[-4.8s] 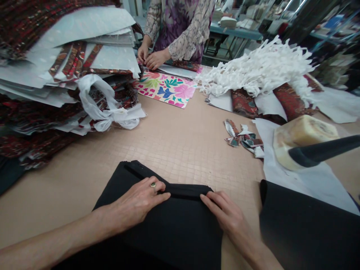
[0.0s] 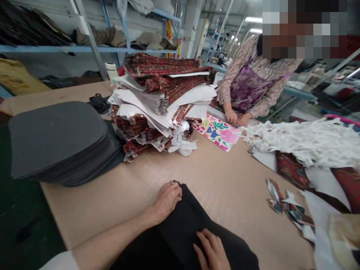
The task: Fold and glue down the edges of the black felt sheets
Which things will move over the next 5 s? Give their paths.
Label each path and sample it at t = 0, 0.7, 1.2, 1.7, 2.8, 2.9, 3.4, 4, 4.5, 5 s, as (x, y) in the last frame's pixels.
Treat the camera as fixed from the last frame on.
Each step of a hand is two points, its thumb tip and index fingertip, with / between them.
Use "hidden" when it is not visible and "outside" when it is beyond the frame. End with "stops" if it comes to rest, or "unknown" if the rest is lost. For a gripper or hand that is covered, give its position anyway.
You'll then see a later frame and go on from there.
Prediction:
black felt sheet: (163, 248) (177, 226) (180, 244) hidden hidden hidden hidden hidden hidden hidden
black felt sheet: (191, 214) (191, 214) (191, 214) (184, 216) (178, 209) (178, 211) (186, 226) (189, 226) (190, 231) (187, 229)
left hand: (180, 198)/(180, 200) (169, 227)/(173, 207) (164, 229)/(191, 219) (185, 191)/(182, 195) (184, 183)/(183, 191) (184, 184)/(182, 191) (180, 185)/(180, 190) (182, 185)/(184, 186) (187, 199)/(194, 196) (177, 200)/(182, 183)
right hand: (197, 246)/(197, 235) (198, 221)/(191, 214) (197, 236)/(192, 219) unknown

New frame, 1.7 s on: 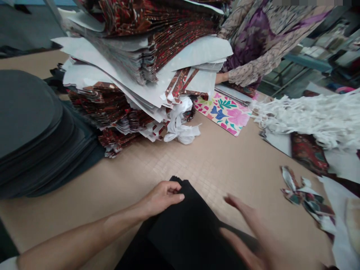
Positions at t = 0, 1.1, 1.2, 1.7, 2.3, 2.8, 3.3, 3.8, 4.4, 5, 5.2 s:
black felt sheet: (188, 232) (179, 219) (180, 223) (191, 237) (194, 238) (196, 244) (191, 241) (197, 251) (208, 261) (217, 261) (220, 263)
left hand: (188, 199)/(183, 201) (187, 184)/(184, 192) (186, 185)/(183, 192) (180, 183)/(181, 189) (183, 184)/(185, 185) (191, 205)/(199, 199) (177, 204)/(183, 182) (201, 221)/(212, 215) (209, 243)/(230, 237) (207, 245)/(231, 241) (214, 248)/(233, 243)

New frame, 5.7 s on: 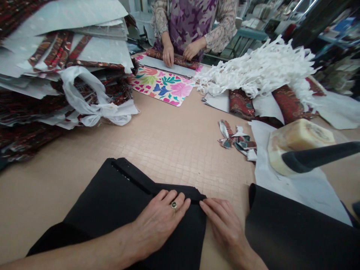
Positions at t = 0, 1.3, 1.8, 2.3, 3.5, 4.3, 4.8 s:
black felt sheet: (138, 218) (137, 217) (137, 216) (151, 215) (161, 209) (155, 215) (119, 249)
left hand: (173, 216)/(191, 201) (178, 203)/(186, 201) (182, 204)/(183, 211) (203, 209)/(210, 209) (209, 208)/(205, 211) (168, 198)/(164, 205) (88, 185)/(93, 188)
right hand: (215, 214)/(203, 203) (204, 216)/(210, 194) (203, 218)/(209, 199) (210, 211)/(201, 205) (222, 210)/(208, 203) (213, 202)/(208, 211) (219, 238)/(212, 235)

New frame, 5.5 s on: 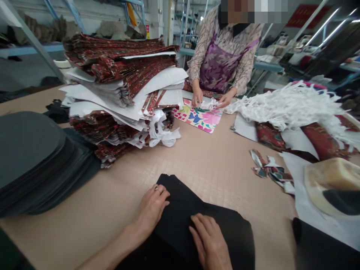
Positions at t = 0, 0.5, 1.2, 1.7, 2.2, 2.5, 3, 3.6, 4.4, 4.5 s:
black felt sheet: (160, 255) hidden hidden hidden hidden hidden hidden (178, 247) hidden hidden
black felt sheet: (186, 218) (182, 226) (182, 224) (179, 223) (176, 219) (174, 215) (174, 217) (190, 205) (172, 215) (172, 214)
left hand: (166, 199)/(170, 197) (166, 202)/(169, 208) (170, 205)/(166, 202) (172, 192)/(178, 186) (170, 188)/(170, 193) (167, 186)/(167, 191) (174, 188)/(176, 191) (155, 220)/(170, 223) (172, 185)/(170, 187) (171, 182)/(169, 185)
right hand: (195, 228)/(191, 217) (184, 204)/(187, 202) (186, 208)/(186, 199) (188, 207)/(183, 200) (187, 203)/(183, 194) (187, 201)/(181, 193) (187, 203)/(181, 198) (196, 244)/(193, 217) (174, 191)/(176, 187) (175, 186)/(178, 185)

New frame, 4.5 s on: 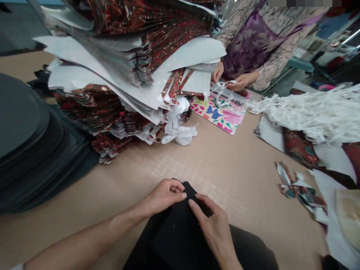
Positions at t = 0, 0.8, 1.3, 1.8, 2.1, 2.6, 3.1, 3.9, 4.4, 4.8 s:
black felt sheet: (186, 236) (181, 229) (190, 239) (196, 244) (194, 242) (196, 243) (200, 246) (211, 256) (221, 269) (219, 267)
left hand: (190, 197)/(184, 197) (186, 190)/(184, 195) (182, 190)/(183, 197) (185, 190)/(183, 193) (185, 189)/(183, 193) (185, 190)/(187, 189) (185, 207)/(202, 204) (194, 224)/(214, 221) (218, 241)/(233, 241) (222, 243)/(234, 242)
right hand: (192, 201)/(193, 196) (194, 203)/(186, 192) (218, 231)/(216, 226) (229, 242)/(226, 234) (231, 243)/(225, 235) (236, 249)/(223, 238) (238, 252)/(223, 236) (240, 252)/(225, 238) (246, 257)/(240, 244) outside/(265, 258)

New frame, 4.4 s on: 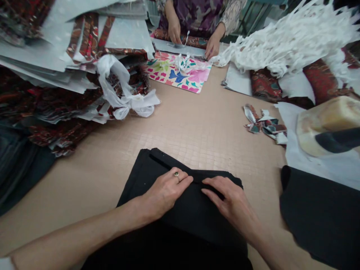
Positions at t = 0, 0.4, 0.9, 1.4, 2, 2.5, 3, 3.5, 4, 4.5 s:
black felt sheet: (188, 206) (188, 205) (192, 203) (186, 201) (188, 199) (187, 198) (187, 235) (133, 252) hidden hidden
black felt sheet: hidden hidden hidden hidden hidden hidden (189, 179) (189, 179) (185, 197) (184, 200)
left hand: (182, 186)/(195, 182) (186, 187)/(196, 183) (178, 189)/(198, 184) (212, 195)/(227, 188) (213, 195)/(233, 186) (217, 192)/(233, 186) (192, 206)/(193, 207) (143, 187)/(150, 185) (145, 180)/(149, 182) (148, 164)/(148, 165)
right hand: (206, 190)/(202, 183) (235, 192)/(222, 186) (251, 200)/(237, 188) (249, 198)/(238, 187) (257, 198)/(245, 189) (272, 204)/(255, 191) (268, 244)/(259, 236) unknown

